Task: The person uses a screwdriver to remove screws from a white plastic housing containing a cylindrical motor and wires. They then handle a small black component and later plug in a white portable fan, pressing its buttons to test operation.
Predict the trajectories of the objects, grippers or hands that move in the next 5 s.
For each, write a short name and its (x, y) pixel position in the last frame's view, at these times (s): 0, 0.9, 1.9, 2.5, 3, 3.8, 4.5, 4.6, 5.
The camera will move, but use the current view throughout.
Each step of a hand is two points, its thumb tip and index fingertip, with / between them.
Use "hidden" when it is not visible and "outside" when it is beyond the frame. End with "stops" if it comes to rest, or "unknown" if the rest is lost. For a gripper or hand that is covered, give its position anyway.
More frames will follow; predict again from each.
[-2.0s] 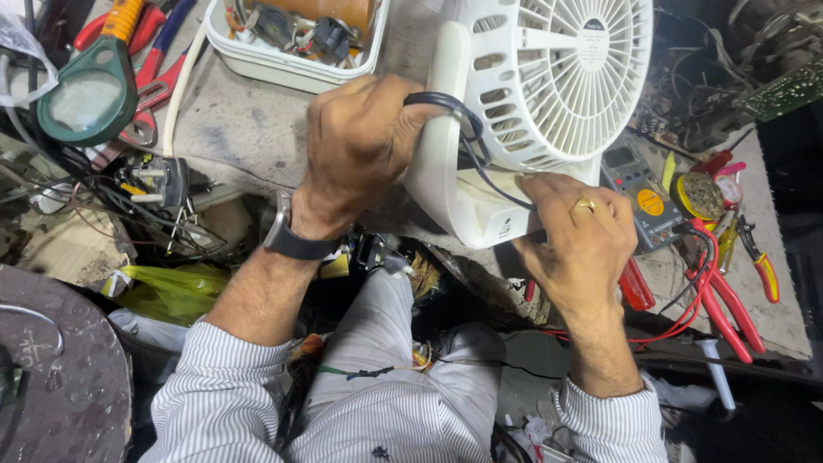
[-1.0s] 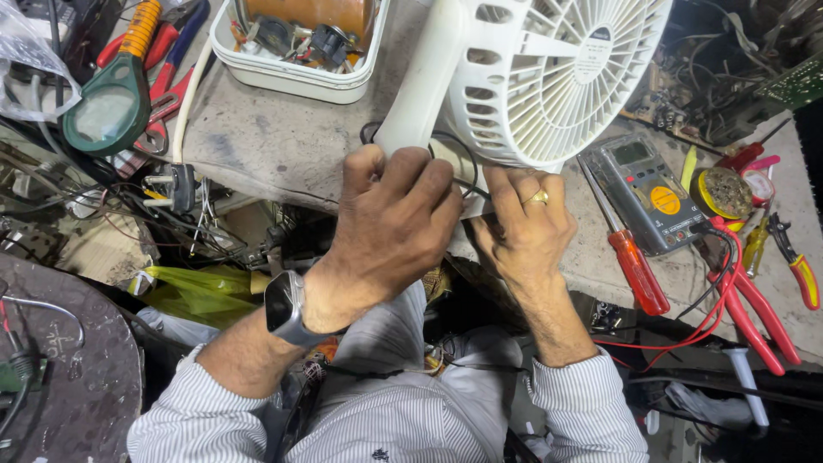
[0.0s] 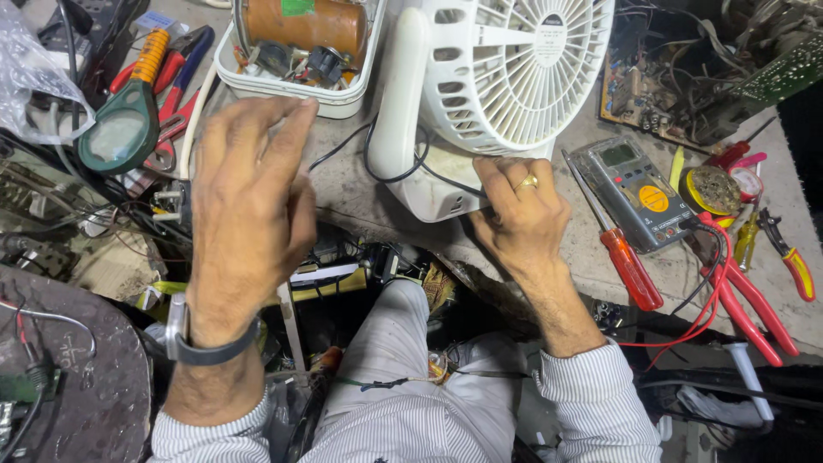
white portable fan: (489, 93) (488, 78) (496, 78) (462, 109) (468, 123) (480, 103) (476, 114) stops
black power cord with plug: (341, 145) (426, 279) (342, 169) (364, 232) (449, 272) (453, 270) (433, 308) (426, 294) (400, 284)
left hand: (292, 182)/(305, 114) (375, 376)/(376, 354) (470, 201)/(469, 190) (441, 308)/(431, 261) (458, 350)/(446, 341) (393, 184)/(377, 199) (402, 315)/(427, 297) (394, 327)/(409, 303) (337, 292)/(359, 282)
right hand: (478, 206)/(480, 157) (490, 167)/(505, 130) (475, 200)/(479, 155) (450, 219)/(454, 175) (448, 246)/(458, 219) (469, 395)/(455, 384) (452, 247)/(460, 216) (422, 253)/(439, 230) (348, 317)/(358, 296)

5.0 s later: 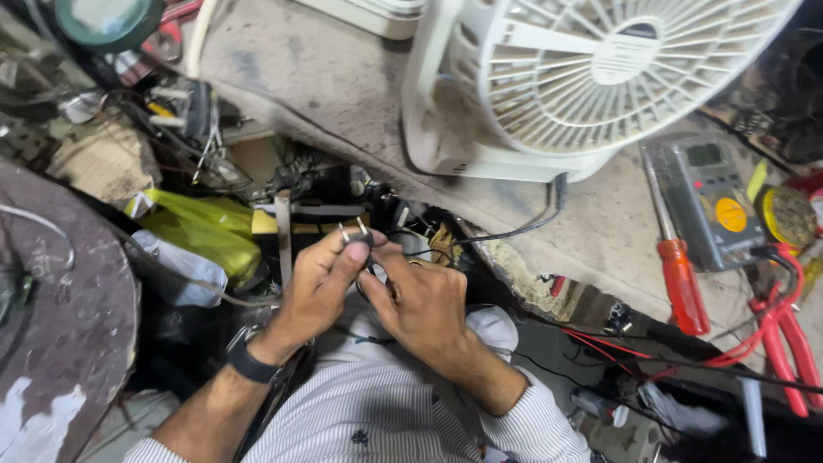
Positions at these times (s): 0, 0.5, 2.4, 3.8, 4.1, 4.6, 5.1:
white portable fan: (572, 80) (572, 80) (572, 80) (509, 69) (506, 76) (544, 99) (548, 96)
black power cord with plug: (431, 251) (355, 321) hidden (275, 97) stops
left hand: (357, 244)/(379, 235) (102, 172)/(116, 179) unknown
right hand: (365, 273)/(380, 253) (637, 246)/(630, 242) (682, 164)/(699, 140) (416, 220)/(447, 192) (513, 224)/(551, 199) (502, 215)/(561, 164) (504, 216)/(549, 175)

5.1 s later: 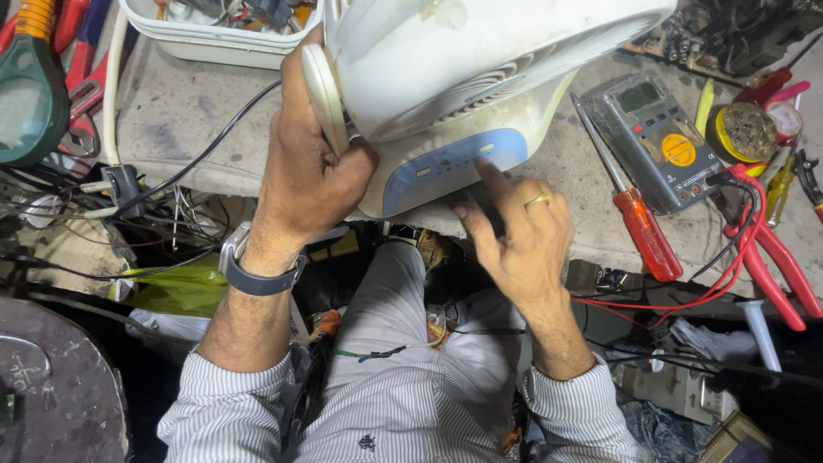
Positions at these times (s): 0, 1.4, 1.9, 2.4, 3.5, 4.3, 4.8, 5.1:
white portable fan: (463, 84) (468, 97) (468, 97) (468, 97) (468, 97) (438, 78) (565, 60) (575, 62)
black power cord with plug: (193, 163) (205, 250) (177, 180) (187, 167) (176, 177) (180, 143) (370, 232) (451, 187)
left hand: (356, 142)/(328, 40) (32, 233)/(25, 229) outside/(34, 210) outside/(41, 225) (11, 234)/(45, 235) (245, 293)/(232, 300) (290, 238)/(281, 244) (393, 37)/outside
right hand: (450, 213)/(479, 163) (419, 223)/(440, 175) (413, 224)/(435, 175) (445, 213)/(483, 156) (406, 224)/(425, 179) (312, 182)/(339, 139) (541, 205)/(547, 151) (496, 206)/(582, 141)

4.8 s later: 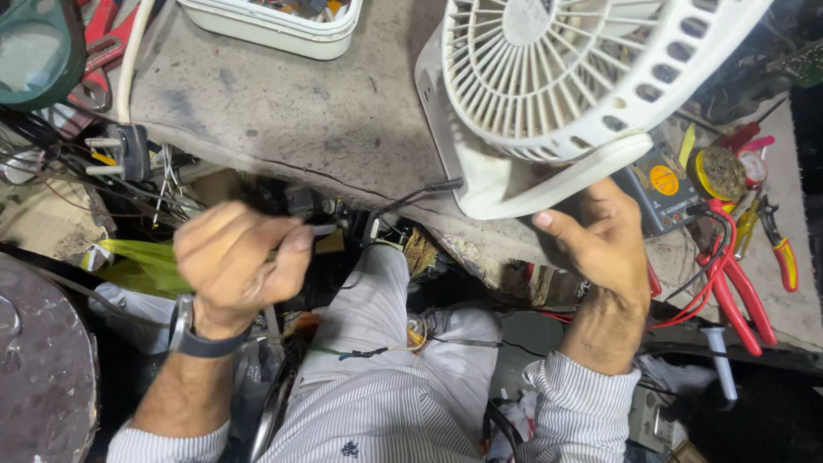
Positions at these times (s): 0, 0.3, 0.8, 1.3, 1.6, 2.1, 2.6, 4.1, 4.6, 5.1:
white portable fan: (566, 90) (576, 92) (523, 95) (501, 75) (499, 70) (475, 73) (464, 52) (459, 40) (468, 43) (463, 51)
black power cord with plug: (375, 225) (467, 196) stops
left hand: (297, 222)/(286, 228) (423, 42)/outside (397, 9)/outside (425, 1)/outside outside (395, 19)/outside (580, 149)/(601, 108) (601, 112)/(613, 89) (613, 125)/(637, 71) (592, 156)/(663, 17)
right hand: (537, 218)/(547, 169) (495, 215)/(582, 163) (607, 140)/(576, 122) (606, 74)/(567, 70) (602, 56)/(574, 55) (583, 165)/(609, 153) (577, 163)/(592, 150) (576, 154)/(591, 154) (575, 165)/(594, 152) (821, 139)/(818, 145)

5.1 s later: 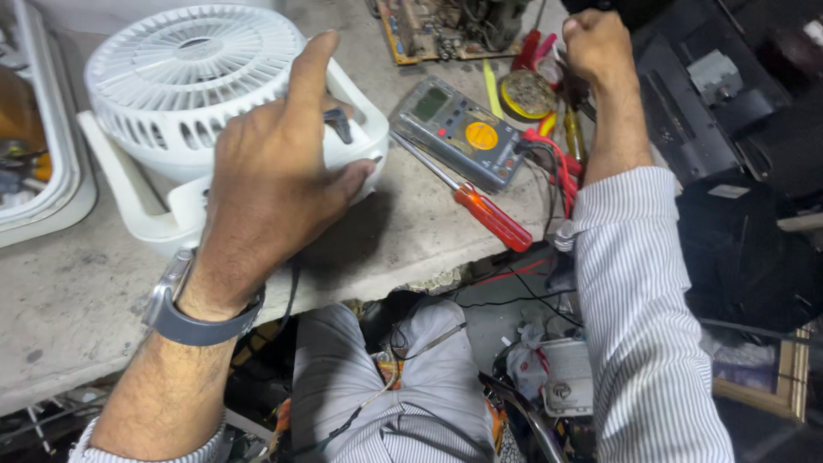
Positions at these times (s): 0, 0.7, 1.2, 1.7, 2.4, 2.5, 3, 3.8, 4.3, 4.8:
white portable fan: (219, 116) (212, 117) (215, 125) (223, 123) (224, 133) (225, 133) (225, 128) (222, 133) (227, 140) (230, 144)
small pink-handled screwdriver: (547, 46) (593, 11) (574, 167) (444, 196) (398, 183) (391, 176) (415, 151) (394, 166) (405, 200) (390, 228)
left hand: (375, 166)/(330, 28) (349, 94)/(281, 10) (340, 94)/(287, 14) (371, 154)/(307, 33) (377, 159)/(310, 36) (379, 157)/(313, 31) (379, 163)/(327, 21) (372, 162)/(359, 143) (354, 217)/(344, 218) (346, 230)/(350, 224)
right hand: (578, 16)/(581, 20) outside (576, 126)/(589, 146) (432, 187)/(447, 179) (405, 190)/(411, 175) (400, 188)/(400, 167) (422, 164)/(403, 146) (383, 172)/(403, 155) (416, 199)/(413, 191) (391, 237)/(384, 217)

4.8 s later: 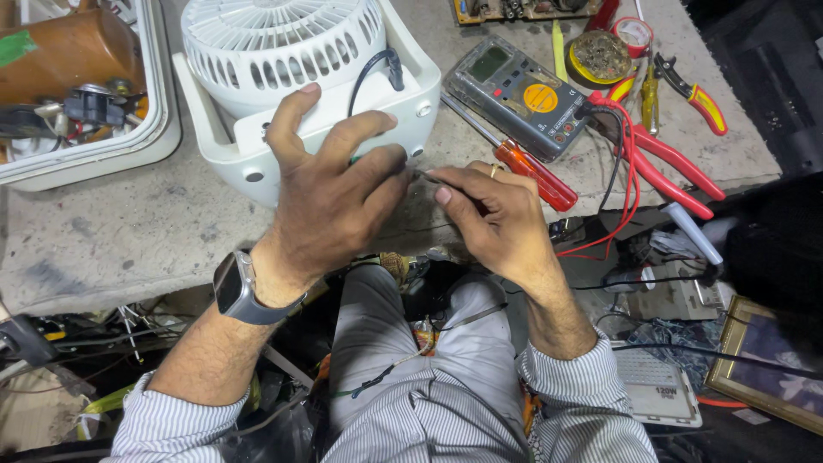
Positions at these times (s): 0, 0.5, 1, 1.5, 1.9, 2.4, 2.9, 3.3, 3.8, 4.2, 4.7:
small pink-handled screwdriver: (440, 181) (444, 163) (437, 158) (428, 154) (425, 157) (432, 157) (428, 156) hidden hidden hidden hidden
left hand: (397, 182)/(402, 176) (404, 204)/(401, 192) (398, 135)/(373, 66) (382, 110)/(387, 34) (398, 120)/(414, 71) (382, 115)/(402, 81) (384, 106)/(408, 53) (405, 121)/(428, 65) (411, 131)/(430, 86) (414, 140)/(427, 105) (424, 161)/(417, 147)
right hand: (440, 195)/(435, 175) (451, 168)/(455, 159) (442, 165)/(446, 154) (437, 160)/(434, 152) (427, 165)/(443, 163) (439, 165)/(445, 159) (443, 176)/(437, 152) (440, 178)/(443, 168) (434, 176)/(443, 168) (436, 166)/(452, 164) (446, 177)/(454, 168)

